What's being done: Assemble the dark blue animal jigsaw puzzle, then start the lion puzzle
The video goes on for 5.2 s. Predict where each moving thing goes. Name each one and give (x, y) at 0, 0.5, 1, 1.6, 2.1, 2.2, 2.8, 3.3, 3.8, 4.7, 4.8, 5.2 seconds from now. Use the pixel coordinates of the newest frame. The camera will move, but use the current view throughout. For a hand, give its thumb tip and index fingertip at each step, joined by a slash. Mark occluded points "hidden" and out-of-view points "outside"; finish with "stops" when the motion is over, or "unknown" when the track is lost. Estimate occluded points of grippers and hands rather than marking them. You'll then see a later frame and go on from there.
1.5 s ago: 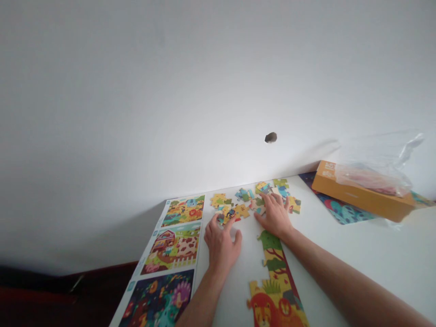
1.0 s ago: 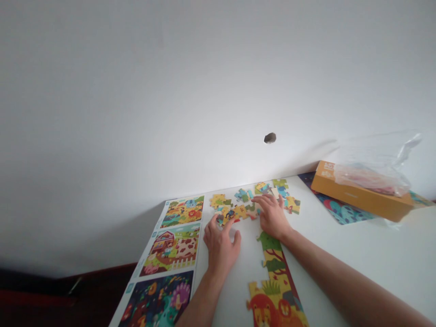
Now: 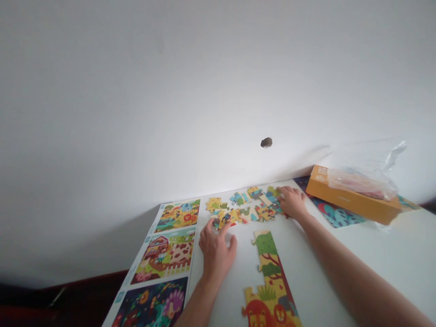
teal and green puzzle piece: hidden (269, 202) (237, 216) (234, 218) (235, 219) (236, 219) (237, 220) (236, 220) (237, 221) (239, 220) (237, 219) (237, 215)
left hand: (229, 236)/(230, 223) (233, 230)/(228, 213) (232, 229)/(232, 220) (229, 231)/(232, 221) (233, 233)/(234, 220) (233, 233)/(234, 220) (232, 234)/(235, 220) (232, 233)/(234, 219) (233, 234)/(235, 220) (238, 233)/(236, 219) (233, 232)/(234, 218) (235, 238)/(242, 220)
right hand: (280, 196)/(277, 189) (264, 201)/(261, 203) (252, 212)/(252, 199) (261, 204)/(262, 197) (261, 207)/(253, 198) (259, 205)/(254, 197) (247, 205)/(251, 198) (256, 195)/(261, 192) (246, 196)/(246, 192) (258, 228)/(249, 224) (255, 232)/(246, 225) (251, 239)/(245, 228)

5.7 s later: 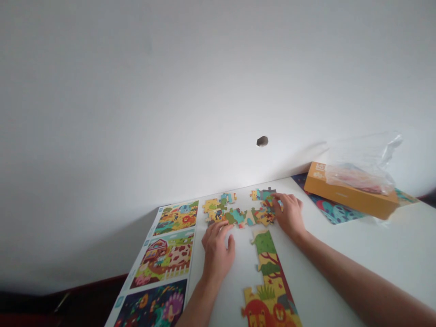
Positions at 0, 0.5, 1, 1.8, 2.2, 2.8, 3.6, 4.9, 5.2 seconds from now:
teal and green puzzle piece: (236, 216) (243, 218) (245, 216) (250, 208) stops
yellow and dark blue puzzle piece: hidden hidden (230, 217) (237, 217) (238, 217) (238, 212) stops
left hand: (229, 237)/(236, 227) (229, 240)/(238, 225) (220, 237)/(222, 223) (229, 240)/(233, 217) (232, 242)/(236, 219) (232, 239)/(236, 223) stops
right hand: (274, 201)/(271, 199) (262, 217)/(259, 206) (253, 234)/(245, 221) (253, 230)/(248, 216) (251, 245)/(240, 228) (251, 234)/(245, 221) (257, 252)/(245, 227) (252, 315)/(249, 303) (252, 315)/(251, 298)

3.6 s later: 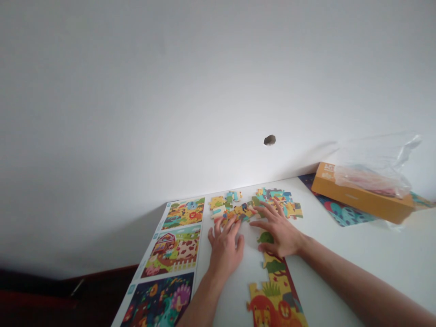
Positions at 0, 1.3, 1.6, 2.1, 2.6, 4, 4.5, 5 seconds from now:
left hand: (237, 236)/(241, 221) (237, 237)/(241, 222) (238, 237)/(242, 222) (238, 236)/(241, 221) (238, 236)/(241, 221) (237, 236)/(241, 222) (277, 298)/(282, 261) (271, 275)/(274, 247)
right hand: (262, 250)/(250, 225) (257, 310)/(253, 299) (257, 311)/(255, 294) (257, 310)/(256, 294) (254, 285)/(257, 273) (285, 196)/(286, 195) (292, 193)/(291, 189) (280, 203)/(283, 194)

